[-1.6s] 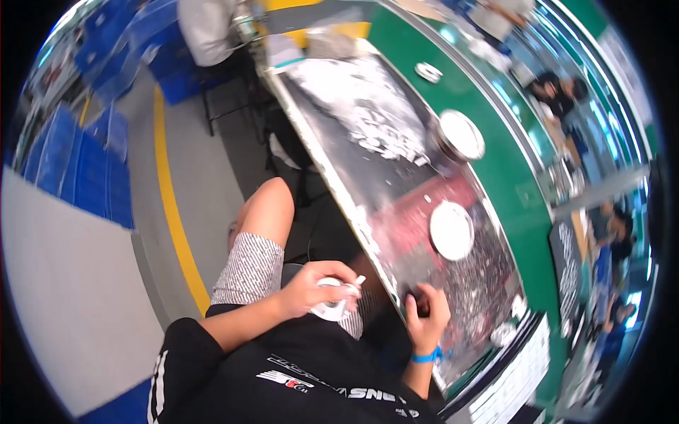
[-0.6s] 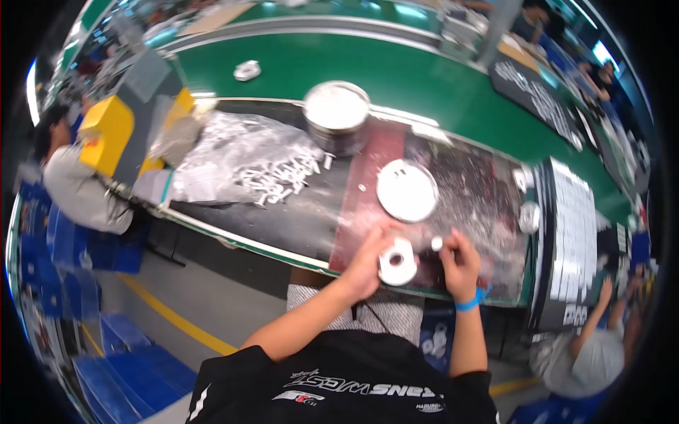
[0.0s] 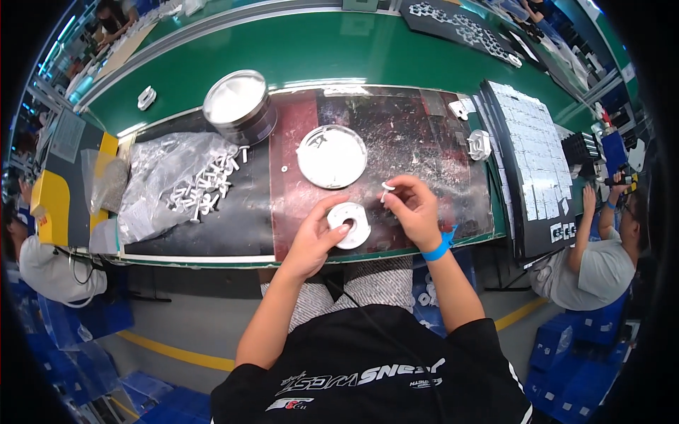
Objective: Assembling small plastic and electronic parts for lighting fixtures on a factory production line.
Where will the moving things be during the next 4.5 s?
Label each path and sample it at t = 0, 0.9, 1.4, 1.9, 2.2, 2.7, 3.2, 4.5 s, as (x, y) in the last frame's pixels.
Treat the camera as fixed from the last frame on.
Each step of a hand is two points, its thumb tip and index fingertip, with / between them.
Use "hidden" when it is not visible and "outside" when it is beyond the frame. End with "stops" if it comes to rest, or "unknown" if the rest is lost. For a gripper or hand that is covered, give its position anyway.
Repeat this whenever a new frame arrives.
round white plastic housing: (349, 225) (290, 248) (301, 232) (313, 194) (339, 135) (315, 135) (334, 171) (307, 157)
white flat-headed plastic pin: (386, 192) (388, 199) (392, 221) stops
square LED board with black lens: (556, 232) (556, 232) (550, 230) (440, 201) (410, 183) (375, 121) (353, 141) (321, 156)
left hand: (348, 229)/(346, 199) (292, 238)/(290, 229) (291, 235)/(302, 210) (311, 194)/(324, 161) (315, 105)/(358, 112) (304, 128)/(320, 106) (336, 139)/(345, 152) (293, 140)/(321, 128)
right hand: (387, 197)/(389, 183) (389, 211)/(392, 191) (545, 227)/(552, 229) (443, 208)/(452, 196) (411, 195)/(422, 169) (377, 134)/(381, 113) (352, 163)/(358, 113) (333, 176)/(323, 152)

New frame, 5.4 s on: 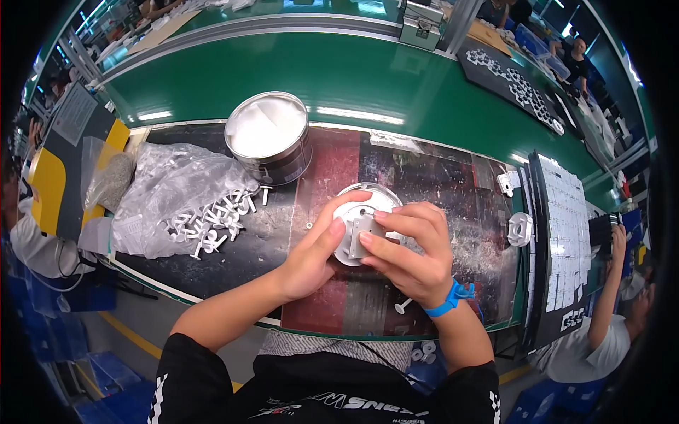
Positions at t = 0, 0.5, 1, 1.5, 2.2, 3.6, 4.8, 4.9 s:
round white plastic housing: (354, 231) (345, 231) (313, 197) (313, 193) (306, 185) (309, 184) (364, 246) (363, 247)
white flat-headed plastic pin: (403, 306) (403, 306) (404, 312) (384, 223) (364, 214) (376, 194) (401, 199) (400, 200)
square LED board with black lens: (364, 236) (345, 235) (309, 194) (311, 192) (304, 183) (309, 184) (384, 241) (384, 241)
left hand: (337, 213)/(366, 193) (350, 241)/(364, 192) (305, 193)/(331, 164) (306, 189)/(330, 164) (294, 181)/(325, 153) (304, 179)/(327, 154) (356, 231)/(379, 209) (356, 231)/(379, 209)
right hand: (371, 260)/(368, 240) (396, 273)/(401, 236) (414, 316)/(410, 309) (394, 231)/(394, 222) (379, 218)/(375, 211) (383, 205)/(378, 178) (402, 206)/(408, 187) (401, 206)/(407, 187)

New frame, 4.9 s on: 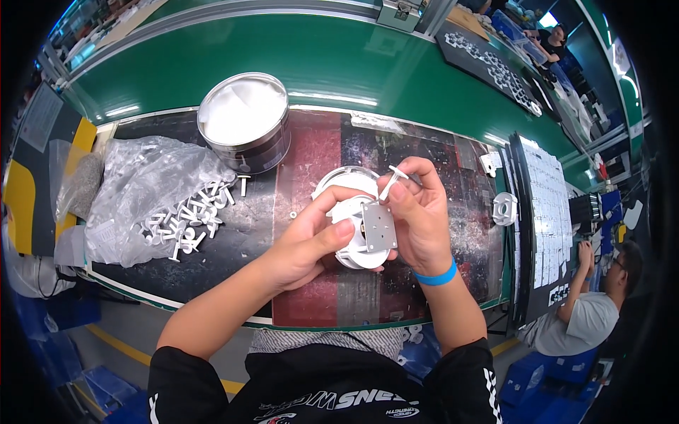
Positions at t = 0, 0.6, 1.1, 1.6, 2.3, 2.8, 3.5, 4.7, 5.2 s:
round white plastic housing: (358, 234) (351, 231) (355, 229) (355, 236) (362, 230) (349, 237) (407, 85) (353, 81) (353, 81)
white flat-headed plastic pin: (393, 182) (386, 179) (386, 178) (380, 199) (376, 203) (354, 214) (409, 65) (357, 62) (357, 62)
square LED board with black lens: (379, 227) (373, 224) (376, 221) (376, 230) (370, 230) (351, 242) (409, 79) (359, 73) (359, 73)
left hand: (352, 219)/(369, 193) (352, 217)/(369, 194) (351, 216)/(367, 196) (348, 216)/(370, 193) (340, 199)/(369, 182) (345, 215)/(358, 179) (393, 81)/(370, 73) (208, 245)/(201, 221) (317, 211)/(331, 203)
right hand: (395, 189)/(399, 169) (395, 189)/(398, 170) (395, 187)/(395, 170) (391, 206)/(386, 190) (392, 202)/(373, 192) (439, 170)/(425, 159) (430, 166)/(424, 161) (430, 159)/(424, 156) (434, 164)/(428, 159)

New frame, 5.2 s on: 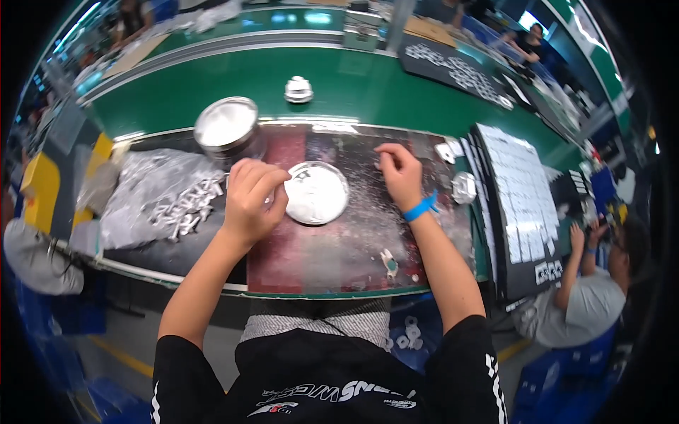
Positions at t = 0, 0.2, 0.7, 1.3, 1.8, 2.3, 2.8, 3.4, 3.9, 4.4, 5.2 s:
round white plastic housing: (464, 188) (446, 177) (402, 225) (336, 232) (324, 242) (327, 226) (339, 222) (314, 191) (293, 187) (282, 195) (311, 178)
square LED board with black lens: (541, 273) (541, 273) (541, 273) (541, 273) (542, 275) (549, 274) (343, 256) (334, 152) (325, 177) (309, 184) (333, 182)
left hand: (277, 189)/(284, 180) (302, 202)/(311, 197) (334, 234)/(355, 224) (326, 214)/(346, 207) (321, 240)/(345, 214) (316, 209)/(339, 199) (310, 193)/(333, 194) (309, 196)/(303, 175) (285, 171)/(297, 154) (293, 187)/(291, 168) (286, 168)/(308, 166)
right hand: (385, 155)/(379, 151) (434, 165)/(437, 152) (413, 233)/(409, 218) (455, 269)/(459, 258) (538, 277)/(546, 276) (545, 269)/(550, 273) (332, 268)/(345, 234) (345, 152)/(329, 151) (323, 186)/(330, 162) (312, 204)/(314, 157) (325, 201)/(337, 157)

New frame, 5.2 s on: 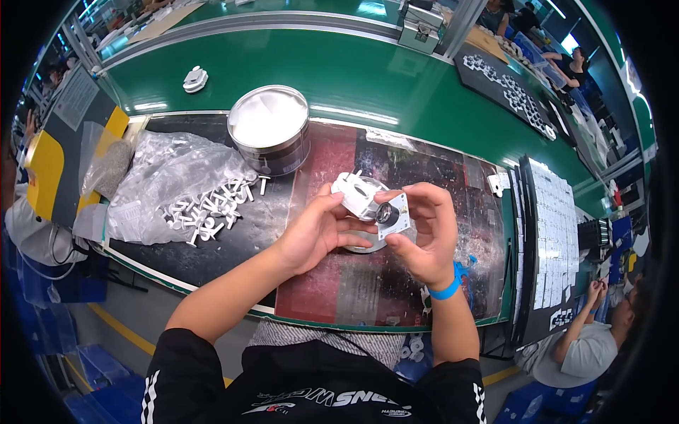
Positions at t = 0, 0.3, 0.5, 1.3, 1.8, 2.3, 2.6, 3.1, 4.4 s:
round white plastic housing: (359, 196) (355, 206) (354, 210) (355, 214) (362, 227) (340, 349) (345, 344) (348, 338) (362, 332)
square LED board with black lens: (392, 215) (382, 237) (388, 212) (355, 218) (358, 234) (316, 358) (319, 354) (326, 348) (359, 329)
white flat-headed plastic pin: hidden hidden hidden hidden hidden hidden hidden (254, 197) (355, 202)
left hand: (339, 188)/(361, 186) (331, 186)/(357, 181) (330, 191)/(352, 177) (342, 214)/(357, 180) (352, 211)/(379, 199) (347, 364)/(365, 365) (351, 358)/(365, 359) (353, 354)/(369, 352) (369, 344)/(394, 339)
right hand: (382, 238)/(403, 190) (392, 261)/(384, 202) (381, 240)/(400, 196) (362, 239)/(362, 217) (394, 242)/(395, 199) (268, 218)/(259, 204) (261, 193)/(245, 177) (272, 192)/(262, 176) (367, 210)/(364, 199)

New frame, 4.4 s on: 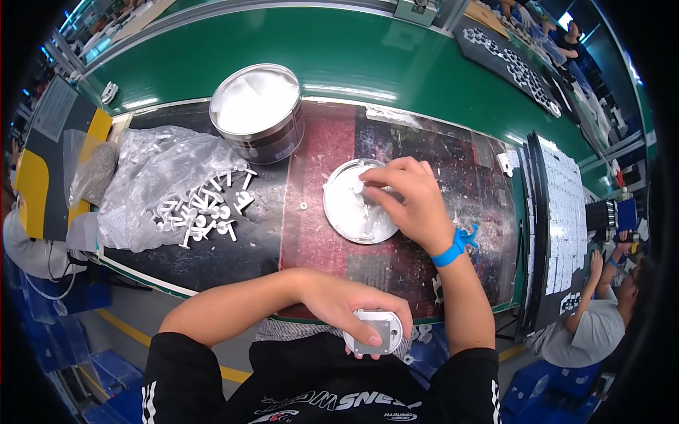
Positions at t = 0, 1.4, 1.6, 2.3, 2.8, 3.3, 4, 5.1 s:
round white plastic housing: (373, 332) (379, 226) (379, 227) (381, 230) (381, 228) (379, 217) (380, 78) (350, 69)
square LED board with black lens: (371, 336) (383, 222) (383, 223) (384, 227) (384, 228) (380, 217) (382, 72) (349, 62)
white flat-headed plastic pin: (360, 188) (402, 180) (398, 181) (396, 195) (390, 203) (382, 201) (385, 63) (352, 53)
left hand: (381, 346)/(408, 337) (388, 243)/(392, 191) (390, 244)/(392, 193) (389, 245)/(395, 197) (387, 245)/(393, 194) (374, 219)/(381, 178) (381, 76)/(368, 66) (222, 299)/(212, 274)
right hand: (373, 196)/(369, 184) (408, 185)/(404, 165) (404, 184)/(401, 167) (409, 199)/(403, 185) (407, 198)/(391, 195) (432, 163)/(422, 142) (447, 143)/(445, 134) (444, 143)/(440, 136)

